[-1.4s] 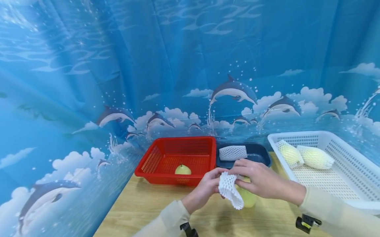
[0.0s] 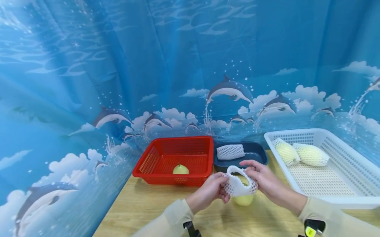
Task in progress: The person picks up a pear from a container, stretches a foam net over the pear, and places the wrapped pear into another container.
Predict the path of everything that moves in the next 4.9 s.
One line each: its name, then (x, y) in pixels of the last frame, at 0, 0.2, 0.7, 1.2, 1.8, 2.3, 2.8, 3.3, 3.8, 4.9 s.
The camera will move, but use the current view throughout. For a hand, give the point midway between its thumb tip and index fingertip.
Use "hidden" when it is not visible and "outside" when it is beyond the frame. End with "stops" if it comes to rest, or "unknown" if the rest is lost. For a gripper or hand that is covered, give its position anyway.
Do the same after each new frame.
white foam net: (240, 184) (242, 185) (242, 188) (243, 194) stops
left hand: (230, 180) (231, 182) (229, 186) (230, 191) (229, 188) stops
right hand: (242, 168) (244, 171) (248, 177) (249, 184) (254, 187) (252, 184) (251, 183) (241, 181) (242, 183) (245, 179)

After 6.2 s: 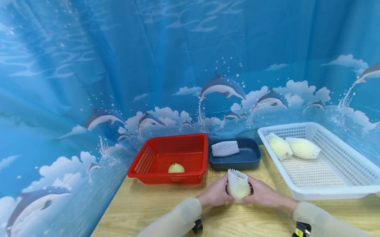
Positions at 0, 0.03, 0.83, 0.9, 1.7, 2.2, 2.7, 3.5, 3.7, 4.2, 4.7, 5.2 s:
yellow pear: (239, 188) (239, 188) (237, 181) stops
white foam net: (238, 186) (238, 185) (236, 178) (236, 178) (236, 176) (234, 177) (236, 179) (237, 176) (237, 176) (236, 180) (238, 180) (236, 177)
left hand: (234, 189) (234, 189) (240, 181) (240, 181) (235, 177) (235, 177) (234, 179) (236, 174) (235, 175) (231, 178) (232, 177) (236, 179)
right hand: (239, 188) (239, 188) (240, 181) (240, 181) (238, 179) (240, 182) (240, 176) stops

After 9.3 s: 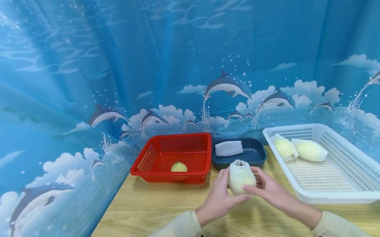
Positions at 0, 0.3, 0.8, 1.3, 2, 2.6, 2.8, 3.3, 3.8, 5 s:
yellow pear: (242, 180) (242, 181) (242, 185) (243, 182) (243, 184) (247, 185) (248, 184) (250, 185) (259, 183) (291, 144)
white foam net: (242, 178) (242, 179) (241, 185) (243, 181) (243, 182) (247, 186) (248, 186) (250, 187) (259, 184) (290, 144)
left hand: (243, 180) (243, 181) (240, 185) (241, 179) (243, 183) (246, 186) (248, 185) (250, 185) (256, 185) (297, 182)
right hand: (244, 177) (244, 179) (245, 178) (244, 177) (246, 180) (245, 183) (246, 182) (248, 183) (255, 178) (286, 139)

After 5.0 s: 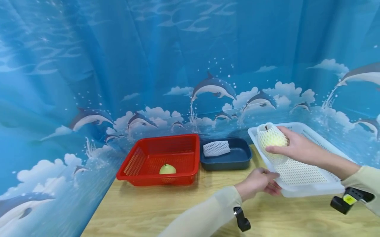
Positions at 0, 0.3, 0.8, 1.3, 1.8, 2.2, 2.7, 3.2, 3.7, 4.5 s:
yellow pear: (273, 142) (278, 139) (280, 144) (281, 156) (280, 160) stops
white foam net: (272, 141) (277, 138) (280, 144) (280, 156) (279, 160) stops
left hand: (280, 178) (281, 178) (281, 178) (281, 179) (281, 179) (282, 179) (282, 179) (281, 179) (266, 180) (232, 183)
right hand: (269, 137) (272, 135) (277, 144) (279, 157) (277, 160) (277, 159) (275, 157) (273, 163) (267, 173) (248, 182)

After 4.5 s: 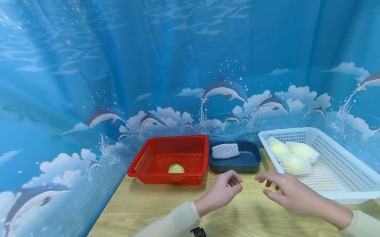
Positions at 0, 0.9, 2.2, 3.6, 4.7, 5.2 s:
left hand: (241, 185) (178, 171) (134, 170) stops
right hand: (258, 185) (251, 188) (247, 192) (197, 165) (174, 165) (173, 172)

